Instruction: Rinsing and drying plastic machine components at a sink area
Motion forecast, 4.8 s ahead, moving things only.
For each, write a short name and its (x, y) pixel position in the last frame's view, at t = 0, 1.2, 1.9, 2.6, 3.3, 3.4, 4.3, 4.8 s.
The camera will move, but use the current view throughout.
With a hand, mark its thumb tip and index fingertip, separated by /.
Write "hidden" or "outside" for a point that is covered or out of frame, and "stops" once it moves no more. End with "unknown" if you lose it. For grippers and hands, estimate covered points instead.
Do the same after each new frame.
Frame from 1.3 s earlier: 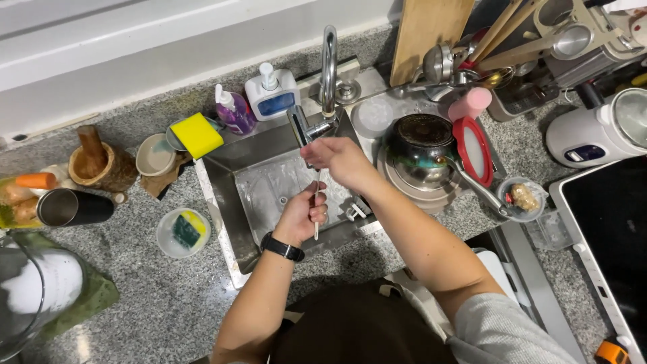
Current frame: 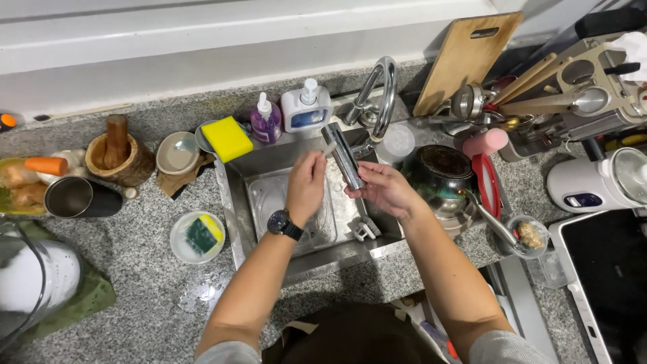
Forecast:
clear plastic machine lid: (288, 210) (288, 210) (293, 218) (290, 211) (275, 215) (278, 217) (291, 214) (294, 213)
slim white plastic part with dark tips: (326, 153) (343, 202) (354, 127) (345, 157) (339, 178) (337, 180) (329, 191) (339, 180)
left hand: (326, 162)/(328, 166) (332, 203)/(331, 201) (289, 190)/(287, 178) (289, 212)/(288, 218) (260, 226)/(260, 227) (261, 225)/(260, 226) (293, 230)/(289, 228) (294, 222)/(293, 223)
right hand: (363, 170)/(350, 166) (332, 192)/(328, 190) (325, 201)/(333, 199) (328, 239)/(317, 221) (314, 212)/(317, 210) (318, 208)/(319, 204) (321, 193)/(315, 188) (311, 211)/(321, 212)

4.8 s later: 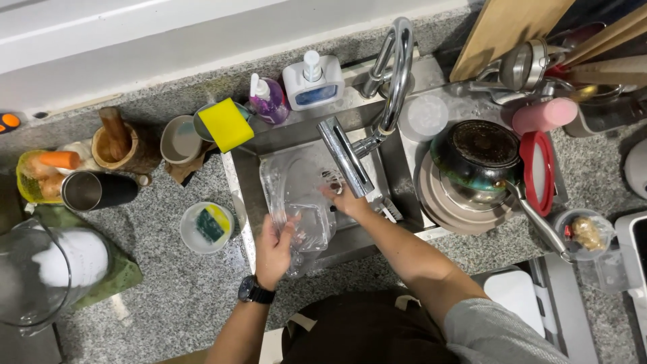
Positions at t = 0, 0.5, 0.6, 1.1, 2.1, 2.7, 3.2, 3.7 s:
clear plastic machine lid: (298, 205) (285, 213) (284, 209) (298, 193) (308, 184) (319, 176) (321, 180) (324, 180)
small clear plastic component: hidden hidden hidden hidden hidden hidden (379, 171) (364, 205)
left hand: (293, 221)/(292, 221) (287, 219)/(283, 221) (284, 217)/(279, 219) (283, 199)/(277, 192) (269, 188)/(281, 187) (315, 173)/(310, 185) (329, 180)/(313, 181) (332, 177)/(321, 179)
right hand: (324, 195)/(336, 194) (349, 194)/(352, 187) (355, 195)/(360, 183) (363, 182)/(366, 180) (358, 185)/(366, 187) (372, 179)/(375, 182) (369, 194)/(383, 176) (354, 196)/(375, 181)

